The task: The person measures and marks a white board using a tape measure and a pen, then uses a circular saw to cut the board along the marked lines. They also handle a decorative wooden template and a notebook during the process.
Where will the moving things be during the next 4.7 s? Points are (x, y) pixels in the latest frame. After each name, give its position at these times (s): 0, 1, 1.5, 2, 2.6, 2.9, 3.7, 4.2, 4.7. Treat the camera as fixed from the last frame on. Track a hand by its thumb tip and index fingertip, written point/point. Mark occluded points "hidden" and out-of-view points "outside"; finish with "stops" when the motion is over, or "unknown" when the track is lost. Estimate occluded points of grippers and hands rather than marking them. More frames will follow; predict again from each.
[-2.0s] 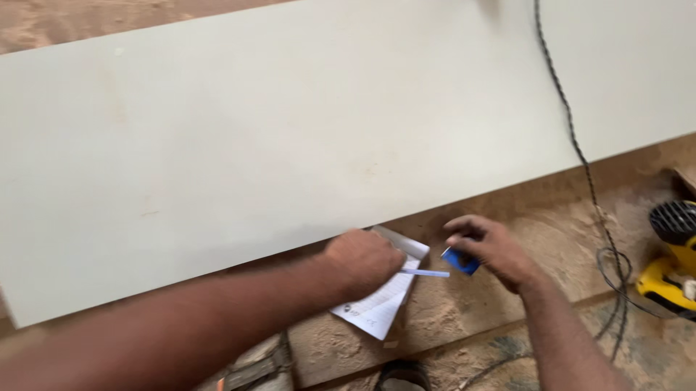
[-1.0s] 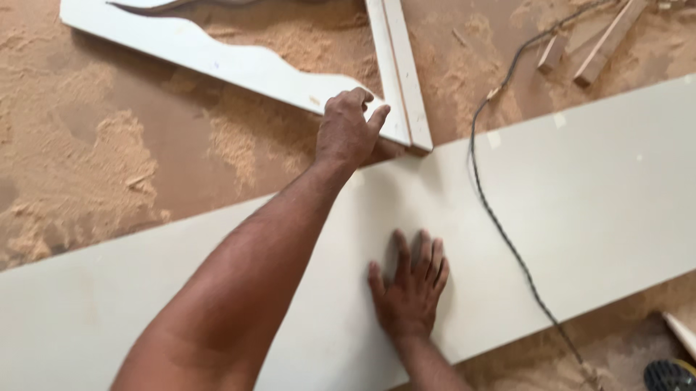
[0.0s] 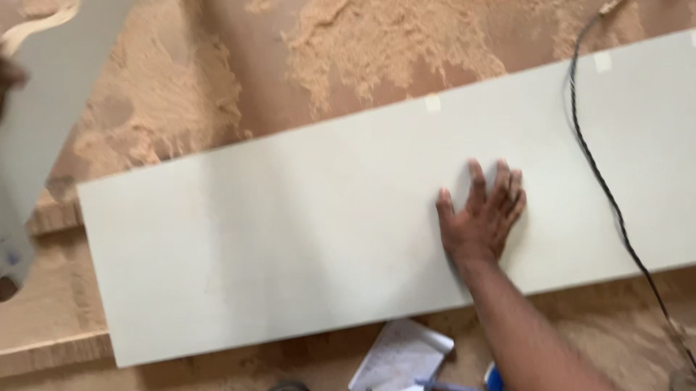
white triangular wooden template with wavy cutout: hidden (226, 236) (227, 236) (226, 235) (223, 229) (222, 228) (226, 226) (227, 226) (234, 262)
right hand: (444, 196)/(479, 164) outside (296, 322)/(311, 255) (297, 319)/(308, 255) (301, 317)/(310, 253) (300, 317)/(310, 253) (303, 314)/(313, 252) (303, 314)/(312, 251) (303, 321)/(312, 256)

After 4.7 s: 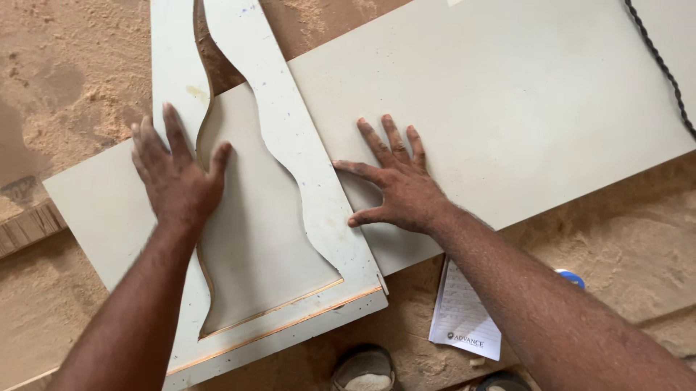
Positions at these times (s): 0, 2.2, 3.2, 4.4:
left hand: (227, 148)/(162, 109) (229, 163)/(181, 135) (231, 180)/(185, 161) (219, 188)/(171, 169)

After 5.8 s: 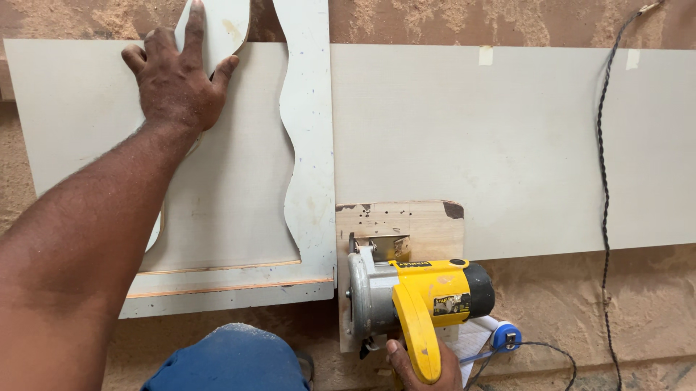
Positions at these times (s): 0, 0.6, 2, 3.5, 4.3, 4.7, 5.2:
yellow circular saw with wooden base plate: (413, 293) (417, 288) (417, 265) (412, 201) (412, 166) (411, 148) (411, 118)
right hand: (393, 345)/(401, 337) (397, 335)/(404, 326) (395, 307)/(400, 301) (383, 232)/(392, 255) (382, 190)/(388, 207) (380, 168)/(388, 189) (380, 135)/(389, 154)

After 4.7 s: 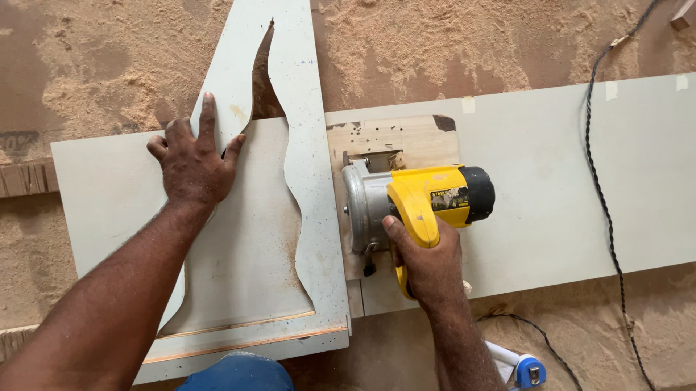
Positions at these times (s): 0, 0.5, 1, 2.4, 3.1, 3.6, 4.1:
yellow circular saw with wooden base plate: (411, 199) (405, 174) (403, 153) (384, 85) (549, 283) (572, 296) (685, 328)
left hand: (241, 142)/(206, 96) (239, 143)/(204, 96) (240, 144)/(204, 97) (237, 150)/(201, 104) (215, 143)/(180, 99) (182, 142)/(140, 96) (391, 140)/(392, 97)
right hand: (386, 221)/(396, 238) (382, 192)/(392, 207) (387, 171)/(391, 181) (378, 71)/(377, 80) (617, 289)/(582, 255) (532, 311)/(519, 312) (601, 341)/(577, 313)

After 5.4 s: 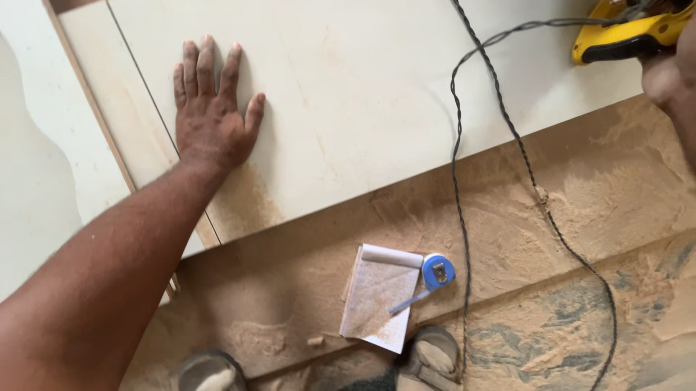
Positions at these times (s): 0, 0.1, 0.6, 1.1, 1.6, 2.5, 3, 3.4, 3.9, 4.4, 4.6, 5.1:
yellow circular saw with wooden base plate: (642, 24) outside stops
blue tape measure: (438, 270) (438, 270) (454, 277) (440, 275) (435, 269) (431, 289) (470, 85) (608, 8) outside outside outside (296, 2)
blue pen: (410, 302) (410, 302) (410, 302) (410, 302) (410, 302) (372, 274) (281, 248) (294, 232) (301, 220) (219, 260) (223, 254) outside
small white notebook: (381, 296) (381, 296) (381, 296) (381, 296) (381, 296) (381, 296) (381, 296) (381, 296) (381, 296) (362, 301) (409, 258) (455, 203)
left hand: (260, 96)/(234, 44) (259, 100)/(229, 54) outside/(394, 345) (386, 383)/(374, 326) (375, 383)/(365, 319) (394, 302)/(381, 299) (296, 244)/(292, 219) (314, 237)/(294, 208) (313, 229)/(296, 202) (228, 246)/(223, 234) (234, 249)/(229, 236) outside
right hand: outside (642, 38)/(641, 34) (435, 301)/(422, 273) (441, 307)/(419, 292) (444, 302)/(425, 291) (418, 301)/(421, 301) (439, 115)/(465, 91) (555, 34)/outside (616, 8)/outside (371, 287)/(377, 267) (414, 247)/(417, 232) (281, 15)/outside

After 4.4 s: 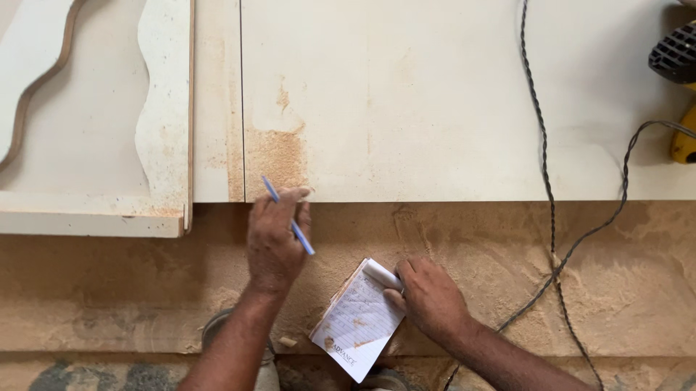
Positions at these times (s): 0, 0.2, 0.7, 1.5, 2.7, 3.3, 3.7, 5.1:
blue tape measure: (599, 89) (550, 76) (430, 46) outside outside outside outside outside
blue pen: (288, 215) (290, 213) outside outside outside outside outside outside
small white notebook: (360, 319) (411, 298) (462, 267) (462, 267) (462, 267) hidden hidden hidden
left hand: (307, 205)/(307, 193) (312, 209)/(312, 197) (394, 20)/outside outside outside outside outside outside
right hand: (393, 297)/(403, 282) (444, 274)/(450, 262) (421, 54)/(429, 29) outside outside outside outside outside

